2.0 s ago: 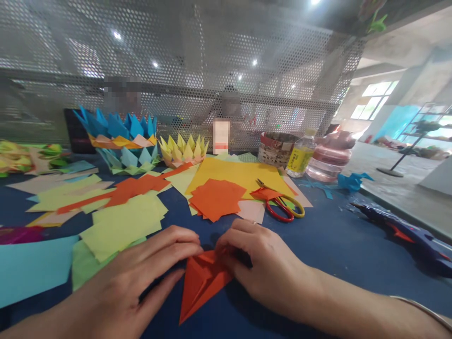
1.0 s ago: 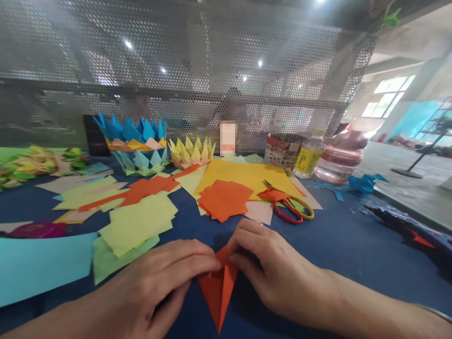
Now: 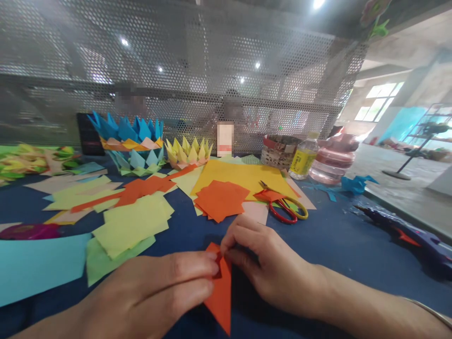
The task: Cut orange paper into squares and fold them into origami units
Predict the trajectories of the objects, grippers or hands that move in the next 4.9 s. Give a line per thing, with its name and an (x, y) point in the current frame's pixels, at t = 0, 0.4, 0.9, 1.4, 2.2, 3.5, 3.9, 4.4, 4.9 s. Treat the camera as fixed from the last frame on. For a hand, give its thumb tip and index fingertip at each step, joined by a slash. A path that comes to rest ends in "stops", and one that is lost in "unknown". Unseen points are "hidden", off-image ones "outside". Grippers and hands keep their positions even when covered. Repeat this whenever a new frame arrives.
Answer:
folded orange origami unit: (220, 287) (223, 292) (221, 289) (216, 299) (211, 294) (208, 284) (210, 277) stops
left hand: (174, 291)/(210, 286) (194, 298)/(227, 293) (191, 296)/(220, 298) (199, 296)/(209, 313) (200, 299)/(215, 291) (195, 296)/(204, 302) (198, 283)/(204, 298) (200, 274)/(201, 291) (198, 273)/(196, 290)
right hand: (232, 248)/(225, 261) (232, 256)/(218, 268) (228, 260)/(221, 261) (231, 289)/(226, 297) (218, 300)/(228, 301) (221, 308)/(237, 310) (220, 296)/(229, 300) (223, 301)/(235, 292) (223, 302)/(228, 290)

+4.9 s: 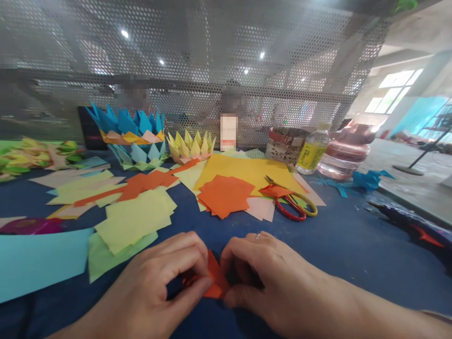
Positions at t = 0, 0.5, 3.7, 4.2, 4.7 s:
left hand: (202, 272)/(201, 290) (200, 267)/(208, 277) unknown
right hand: (228, 303)/(233, 291) (230, 296)/(228, 299) (229, 309)/(265, 328) (231, 305)/(263, 329) (225, 310)/(257, 320)

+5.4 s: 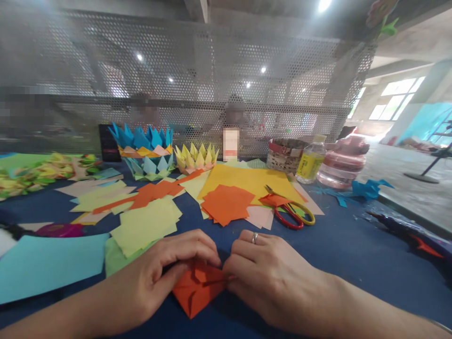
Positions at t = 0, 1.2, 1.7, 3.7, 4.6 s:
folded orange origami unit: (199, 285) (217, 283) stops
left hand: (195, 260)/(215, 274) (203, 292)/(213, 303) (207, 280)/(203, 299) unknown
right hand: (230, 277)/(235, 284) (221, 293)/(232, 302) (224, 299)/(231, 304) (226, 288)/(224, 271) (234, 264)/(224, 268)

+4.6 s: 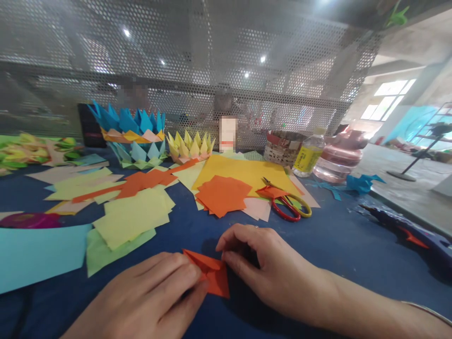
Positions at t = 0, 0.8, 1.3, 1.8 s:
left hand: (198, 288)/(205, 294) (184, 284)/(202, 286) (188, 287)/(205, 283) (181, 290)/(204, 284)
right hand: (232, 256)/(221, 260) (231, 249)/(238, 265) (225, 267)/(224, 247) (230, 256)/(223, 265)

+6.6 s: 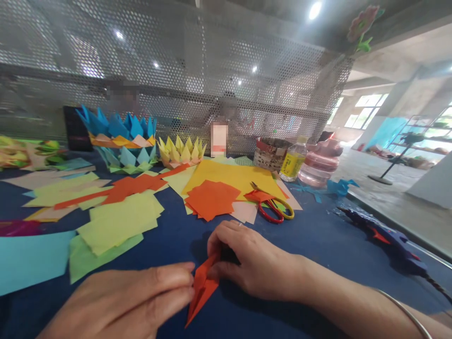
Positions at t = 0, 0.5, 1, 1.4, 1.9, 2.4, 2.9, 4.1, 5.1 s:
folded orange origami unit: (202, 287) (249, 198) hidden hidden hidden hidden hidden hidden (249, 197)
orange paper square: (213, 200) (213, 200) (213, 200) (213, 200) (219, 200) (220, 199) (215, 202) (199, 214) (203, 230)
right hand: (212, 273)/(213, 261) (255, 194)/(255, 195) (246, 203)/(231, 200) (246, 210)/(229, 208) (239, 213)/(227, 210) (240, 214)/(226, 210) (235, 213)/(228, 202) (233, 221)/(225, 204) (218, 231)/(234, 231)

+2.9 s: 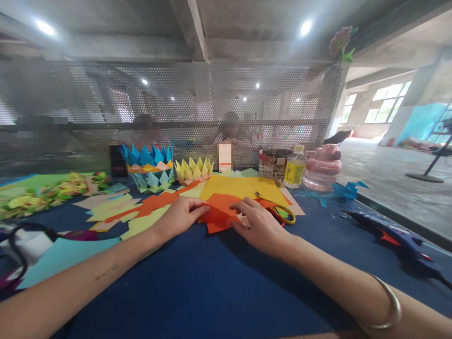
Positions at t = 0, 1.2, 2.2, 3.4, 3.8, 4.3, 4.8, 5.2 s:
orange paper square: (218, 211) (202, 220) (206, 231) (204, 243) (201, 248) (203, 248) (211, 236) (209, 234)
left hand: (212, 205)/(206, 217) (193, 237)/(203, 212) (199, 231)/(199, 208) (207, 240)/(212, 247) (207, 259)/(207, 256) (206, 261)/(210, 253) (202, 250)/(201, 243) (199, 245)/(200, 240)
right hand: (236, 220)/(230, 210) (232, 225)/(222, 210) (216, 232)/(231, 232) (209, 238)/(219, 244) (213, 247)/(222, 252) (212, 262)/(215, 249) (216, 243)/(223, 232) (218, 242)/(223, 228)

